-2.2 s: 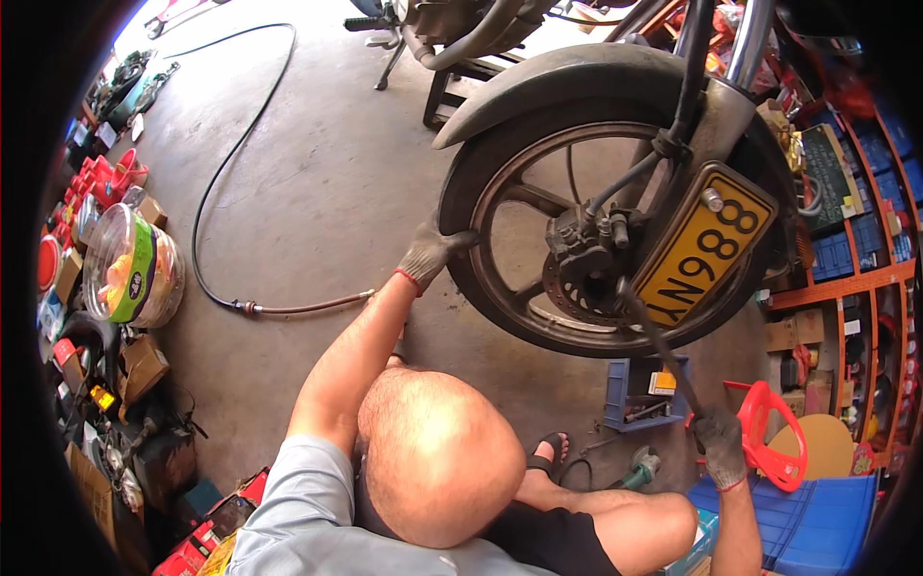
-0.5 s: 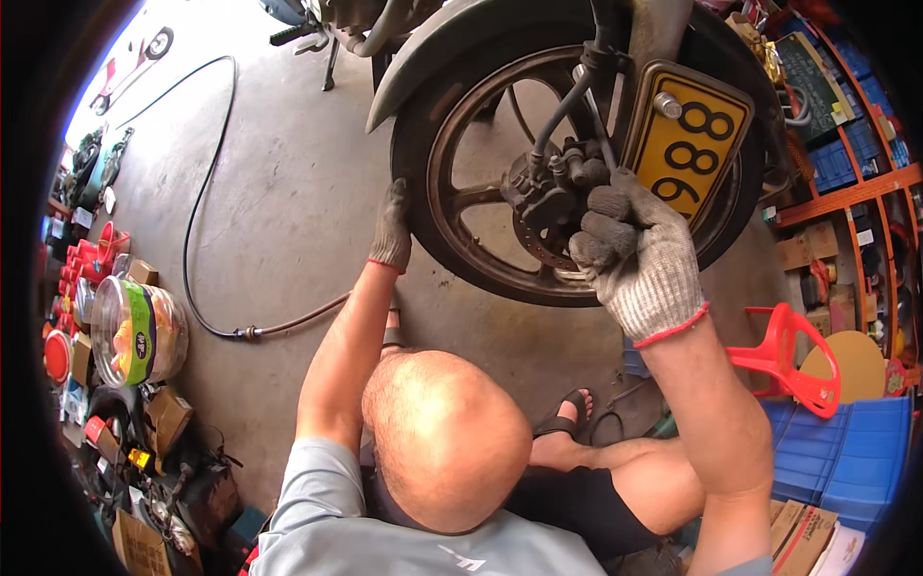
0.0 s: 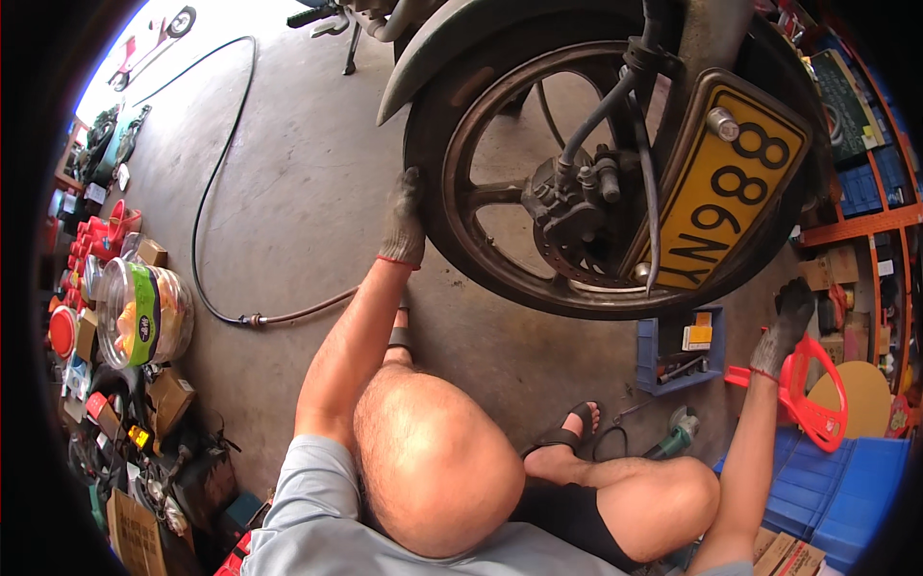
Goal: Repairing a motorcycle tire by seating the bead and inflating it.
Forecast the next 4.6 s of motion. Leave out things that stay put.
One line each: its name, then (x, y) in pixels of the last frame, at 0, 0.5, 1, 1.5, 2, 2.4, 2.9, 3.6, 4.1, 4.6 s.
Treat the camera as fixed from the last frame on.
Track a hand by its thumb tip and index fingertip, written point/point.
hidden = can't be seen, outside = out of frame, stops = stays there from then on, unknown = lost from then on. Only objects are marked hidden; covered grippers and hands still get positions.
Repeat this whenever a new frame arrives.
motorcycle front wheel with tire: (598, 173) (590, 170) (595, 172) (599, 176) (598, 177) (609, 177) (612, 179) (625, 182) stops
left hand: (406, 172)/(422, 163) (405, 172)/(424, 163) (406, 168)/(426, 162) (408, 163)/(425, 156) (413, 163)/(425, 153) (414, 163)/(427, 160) (428, 160)/(427, 160) stops
right hand: (789, 286)/(791, 274) (759, 253)/(761, 240) (760, 255)/(761, 242) (757, 258)/(760, 246) (754, 258)/(752, 247) (758, 260)/(759, 247) (548, 311)/(542, 293) (506, 252)/(506, 237) (499, 248)/(503, 238) (498, 244)/(501, 238)

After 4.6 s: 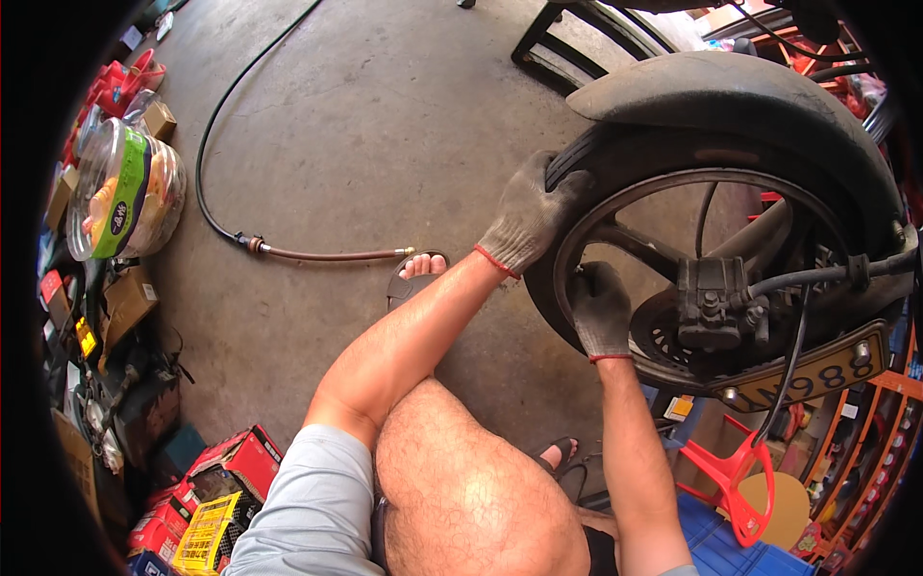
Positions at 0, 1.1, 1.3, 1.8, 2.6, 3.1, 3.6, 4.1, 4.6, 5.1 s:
metal tire lever: (792, 360) (792, 360) (794, 346) (671, 463) (661, 426) hidden hidden hidden hidden hidden
motorcycle front wheel with tire: (705, 266) (708, 273) (706, 262) (703, 242) (696, 253) stops
small valve core tool: hidden hidden hidden hidden hidden (635, 469) (635, 469) (627, 462) (620, 455) (631, 458)
left hand: (585, 177)/(563, 164) (579, 176)/(563, 161) (568, 169)/(558, 158) (512, 177)/(513, 164) (488, 238)/(480, 228) (486, 254)/(475, 243) (489, 262)/(477, 253) (488, 267)/(477, 255) (480, 263)/(472, 252) (483, 267)/(476, 260)
right hand: (581, 278)/(585, 272) (763, 400)/(716, 379) (784, 390)/(781, 366) outside/(627, 572) (658, 431)/(656, 430) (645, 421)/(652, 413) (643, 425)/(642, 419) (598, 437)/(611, 431) (601, 443)/(608, 439) (591, 439)/(593, 440)

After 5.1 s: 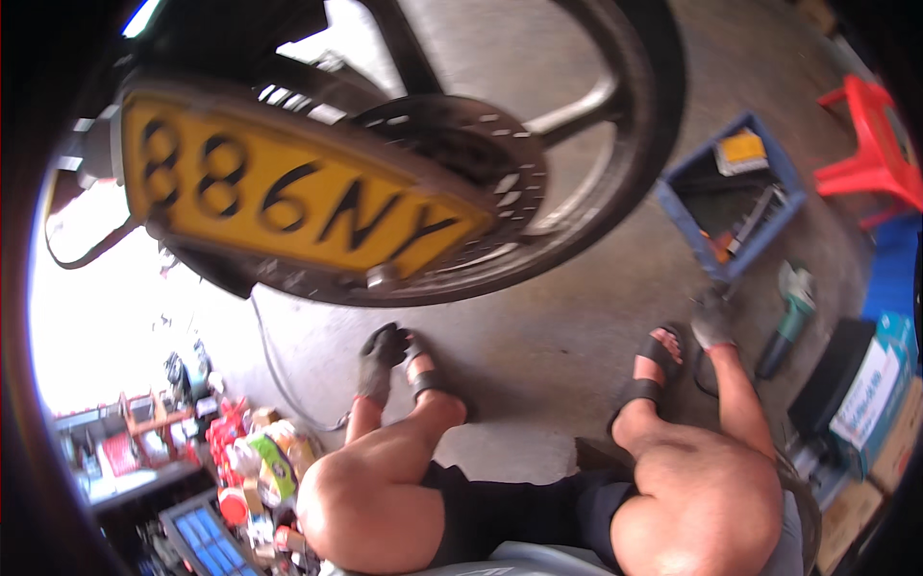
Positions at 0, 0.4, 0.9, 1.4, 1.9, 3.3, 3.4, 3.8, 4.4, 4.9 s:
small valve core tool: (675, 322) (602, 354) (383, 359) (405, 337) (403, 285) (413, 279) (412, 279) (408, 279) (406, 282) hidden
left hand: (387, 331)/(396, 324) (413, 327)/(422, 326) (430, 330)/(440, 334) (443, 315)/(455, 328) (428, 313)/(441, 319) (422, 311)/(437, 315) (422, 311)/(437, 316) (420, 311)/(435, 316) (416, 311)/(434, 314) (426, 309)/(439, 314)
right hand: (700, 302)/(704, 301) (623, 341)/(631, 329) (438, 339)/(446, 330) (455, 315)/(458, 316) (456, 259)/(456, 256) (463, 252)/(465, 231) (461, 252)/(462, 232) (457, 251)/(455, 235) (454, 247)/(455, 241) (469, 240)/(470, 234)

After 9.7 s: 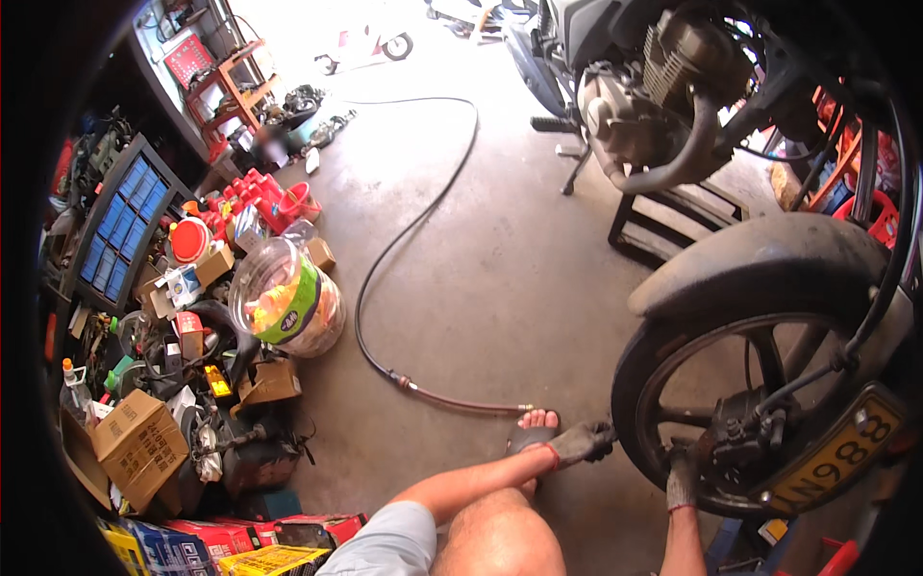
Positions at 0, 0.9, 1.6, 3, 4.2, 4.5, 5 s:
motorcycle front wheel with tire: (750, 410) (750, 410) (750, 410) (750, 410) (761, 394) stops
air hose with brass nozzle: (378, 262) (378, 262) (410, 261) (433, 334) (493, 347) stops
left hand: (619, 429)/(610, 443) (584, 410)/(577, 418) (502, 399)/(502, 392) (608, 493)/(598, 487) (629, 390)/(633, 377) (630, 393)/(632, 373) (626, 393)/(625, 375)
right hand: (681, 451)/(685, 440) (673, 441)/(672, 433) (599, 508)/(601, 507) (679, 451)/(680, 448) (668, 436)/(661, 427) (667, 433)/(658, 430) (665, 437)/(656, 438)

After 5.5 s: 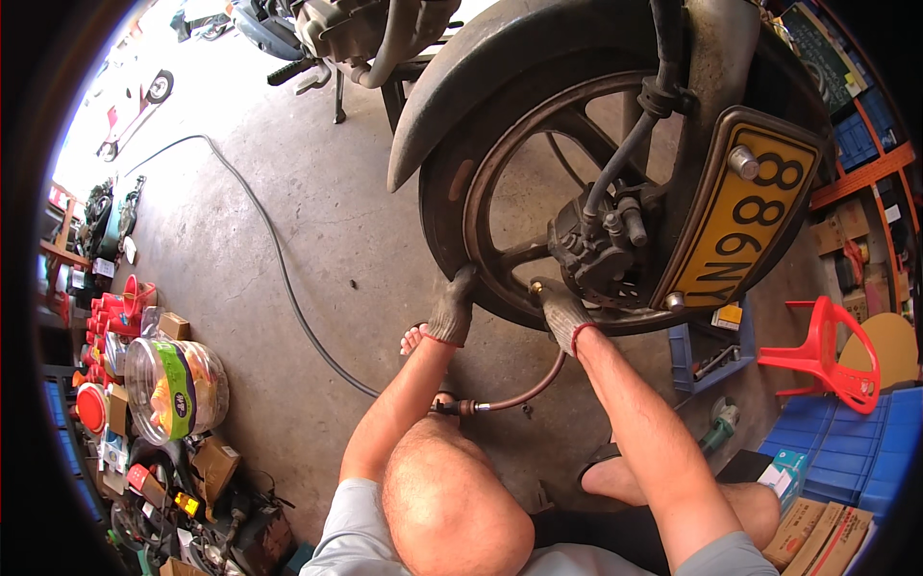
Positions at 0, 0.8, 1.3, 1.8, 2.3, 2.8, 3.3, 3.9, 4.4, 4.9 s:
air hose with brass nozzle: (297, 310) (298, 309) (299, 307) (282, 305) (277, 305) (270, 311) (270, 314) (269, 317) stops
left hand: (471, 268)/(465, 246) (467, 266)/(465, 248) (443, 265)/(458, 244) (444, 263)/(456, 244) stops
right hand: (540, 289)/(534, 297) (541, 287)/(535, 293) (540, 287)/(533, 293) (561, 296)/(559, 300) (537, 306)/(544, 322) (529, 306)/(531, 314) (521, 308)/(521, 311) stops

